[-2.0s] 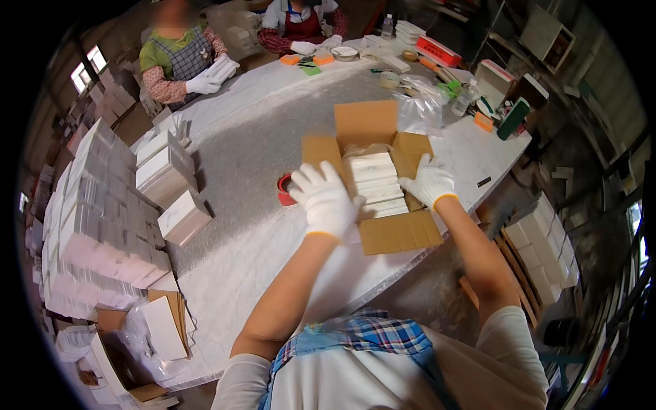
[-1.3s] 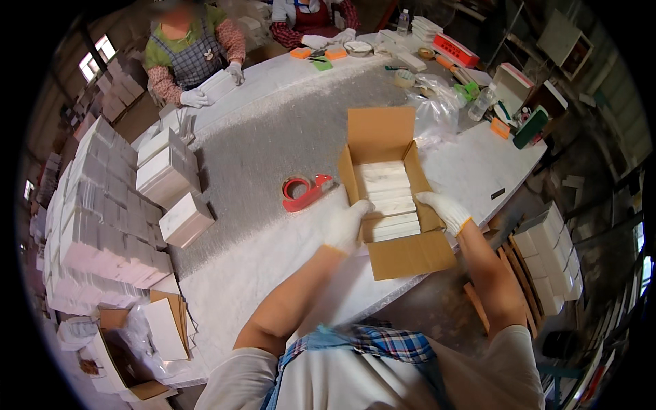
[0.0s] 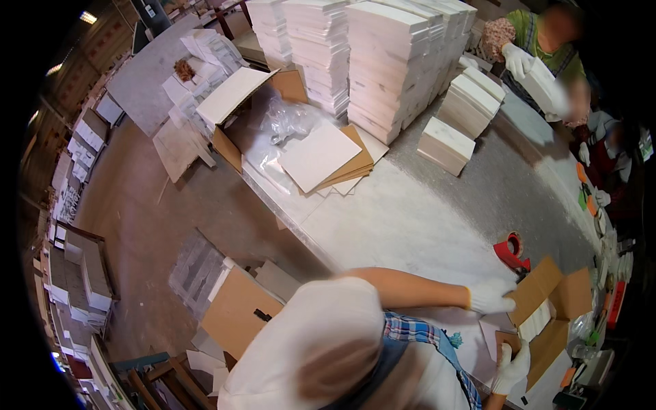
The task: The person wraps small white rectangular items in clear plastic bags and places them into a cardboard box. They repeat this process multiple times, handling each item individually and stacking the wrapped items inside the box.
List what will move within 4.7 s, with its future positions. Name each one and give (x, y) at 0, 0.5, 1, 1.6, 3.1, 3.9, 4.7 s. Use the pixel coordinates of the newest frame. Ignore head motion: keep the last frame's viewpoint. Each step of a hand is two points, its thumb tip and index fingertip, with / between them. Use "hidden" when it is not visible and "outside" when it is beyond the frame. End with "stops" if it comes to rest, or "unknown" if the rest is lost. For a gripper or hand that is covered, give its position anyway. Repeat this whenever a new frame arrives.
white cardboard liner sheet: (319, 157) (328, 155) (330, 156) (477, 216) (535, 324) stops
left hand: (511, 305)/(513, 286) (321, 153)/(302, 140) (317, 154)/(298, 144) (438, 211)/(433, 219) (453, 300)/(449, 303) (453, 302)/(446, 301) (377, 183)/(369, 178)
right hand: (507, 347)/(522, 339) (507, 346)/(532, 336) (463, 320)/(482, 304) (466, 275)/(492, 258) (530, 348)/(532, 354) (517, 338)/(521, 339) (451, 290)/(464, 274)

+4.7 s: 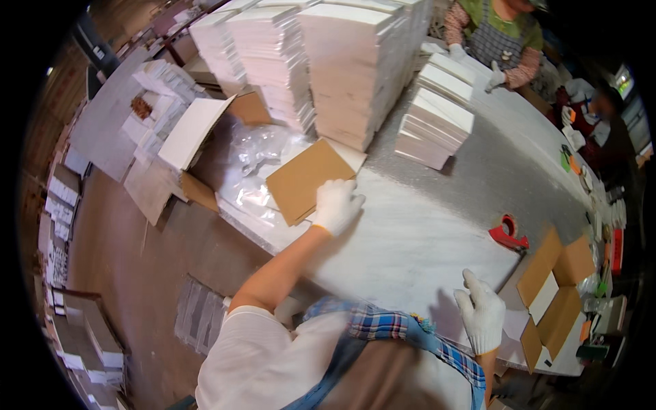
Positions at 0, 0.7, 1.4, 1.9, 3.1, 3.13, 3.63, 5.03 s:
clear plastic wrapping sheet: hidden hidden (259, 154) (269, 144) (267, 141) (268, 141) (269, 151) (406, 168)
left hand: (361, 196)/(352, 193) (259, 144)/(240, 140) (300, 188)/(294, 190) (284, 166)/(281, 169) (273, 154)/(264, 142) (272, 153)/(265, 144) (259, 153)/(262, 154) (333, 180)/(329, 178)
right hand: (459, 293)/(469, 274) (412, 290)/(419, 271) (401, 286)/(404, 269) (348, 216)/(347, 198) (272, 141)/(276, 142) (273, 140)/(277, 141) (295, 131)/(293, 133) (455, 176)/(452, 173)

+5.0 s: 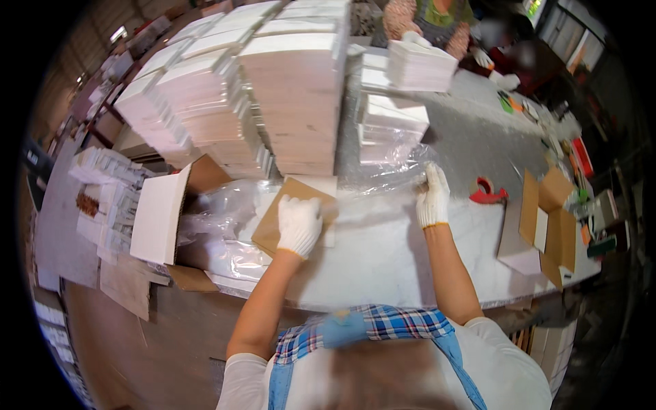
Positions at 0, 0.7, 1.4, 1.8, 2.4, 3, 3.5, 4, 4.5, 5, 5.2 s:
clear plastic wrapping sheet: (381, 176) (389, 240) (376, 248) (377, 248) (379, 239) (383, 238) (390, 233) (392, 225) (384, 221) (390, 223) (391, 238)
left hand: (317, 214)/(313, 214) (402, 277)/(403, 279) (397, 230)/(398, 221) (403, 243)/(401, 225) (410, 274)/(409, 249) (413, 280)/(414, 259) (409, 277)/(408, 252) (414, 268)/(415, 243) (411, 250)/(412, 231) (410, 223)/(406, 193) (409, 223)/(406, 194)
right hand: (427, 165)/(422, 163) (414, 225)/(408, 225) (401, 263)/(393, 265) (403, 284)/(396, 284) (390, 322)/(391, 321) (399, 265)/(400, 255) (408, 217)/(419, 192) (413, 187)/(412, 184) (404, 188)/(404, 185) (407, 188)/(414, 172) (406, 218)/(412, 199)

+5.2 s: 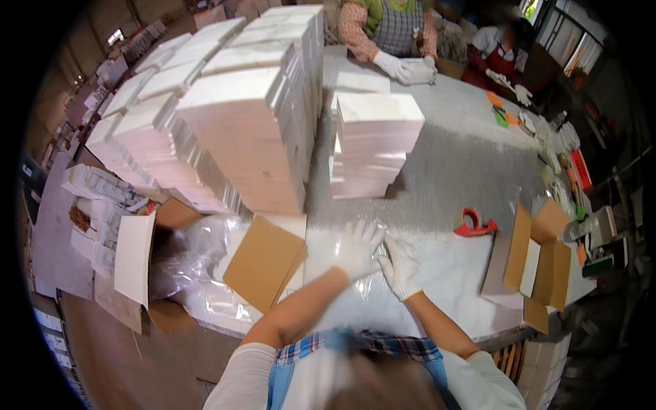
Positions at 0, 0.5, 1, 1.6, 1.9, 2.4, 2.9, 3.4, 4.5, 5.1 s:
clear plastic wrapping sheet: (364, 275) (366, 275) (362, 273) (364, 271) (359, 274) (353, 278) (358, 274) (358, 282) (357, 293) (361, 292)
white marble tile: (379, 108) (379, 108) (366, 105) (375, 105) (384, 219) (357, 269) stops
left hand: (383, 258)/(381, 227) (381, 254)/(379, 225) (382, 253)/(379, 226) (382, 251)/(380, 223) (376, 251)/(380, 227) (367, 241)/(380, 228) (367, 242)/(377, 226) (356, 246)/(359, 212) (339, 279)/(348, 257) (361, 283)/(360, 262)
right hand: (380, 255)/(386, 234) (403, 226)/(420, 202) (386, 130)/(382, 83) (389, 132)/(391, 83) (392, 251)/(396, 194) (362, 290)/(366, 254) (378, 240)/(394, 220) (387, 242)/(384, 237) (381, 285)/(381, 278) (384, 286)/(384, 276)

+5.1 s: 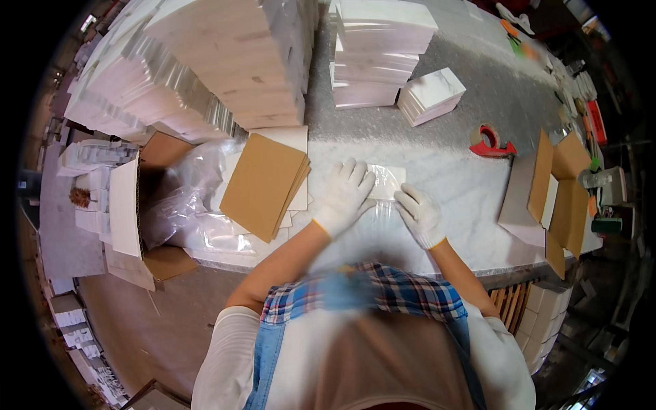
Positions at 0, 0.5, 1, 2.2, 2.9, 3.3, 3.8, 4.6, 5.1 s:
white marble tile: (373, 182) (372, 177) (369, 175) (359, 191) (359, 191) (369, 196) (377, 194) hidden hidden
white marble tile: (385, 12) (385, 12) (385, 12) (378, 73) (365, 174) (369, 174) (374, 174) (378, 170) (381, 170)
left hand: (374, 202)/(373, 177) (379, 199)/(385, 184) (381, 207)/(387, 192) (387, 212)/(394, 192) (359, 202)/(354, 171) (345, 192)/(349, 152) (353, 192)/(363, 149) (367, 193)/(371, 154) (369, 192)/(377, 154)
right hand: (399, 206)/(398, 195) (397, 199)/(398, 189) (406, 195)/(408, 182) (399, 109)/(406, 52) (380, 199)/(376, 153) (389, 199)/(381, 151) (397, 216)/(420, 197) (394, 230)/(406, 226) (389, 237)/(400, 233)

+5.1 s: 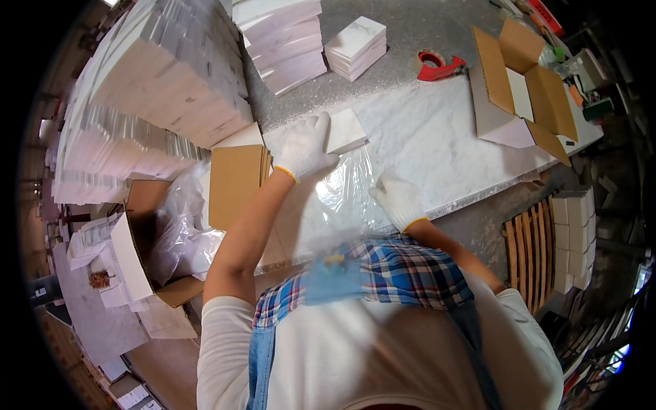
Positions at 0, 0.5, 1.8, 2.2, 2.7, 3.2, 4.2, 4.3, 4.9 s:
clear plastic wrapping sheet: (346, 184) (343, 192) (321, 126) (327, 127) (334, 135) (330, 131) (319, 120) (319, 120) (328, 122)
white marble tile: (338, 132) (331, 135) (337, 157) (337, 157) (337, 157) (337, 157) (337, 157) (337, 157) hidden
white marble tile: (280, 4) (280, 4) (280, 4) (280, 4) (274, 8) (275, 9) (330, 150) (331, 153) (335, 156)
left hand: (333, 156)/(325, 118) (321, 191)/(318, 152) (305, 135)/(308, 141) (304, 132)/(305, 139) (305, 130)/(306, 138) (306, 130)/(306, 134) (303, 126)/(305, 134) stops
right hand: (372, 192)/(383, 185) (374, 164)/(369, 158) (348, 126)/(349, 108) (345, 88)/(347, 74) (298, 15)/outside (303, 14)/outside (352, 163)/(328, 125) (352, 167)/(329, 132) (342, 137)/(349, 93)

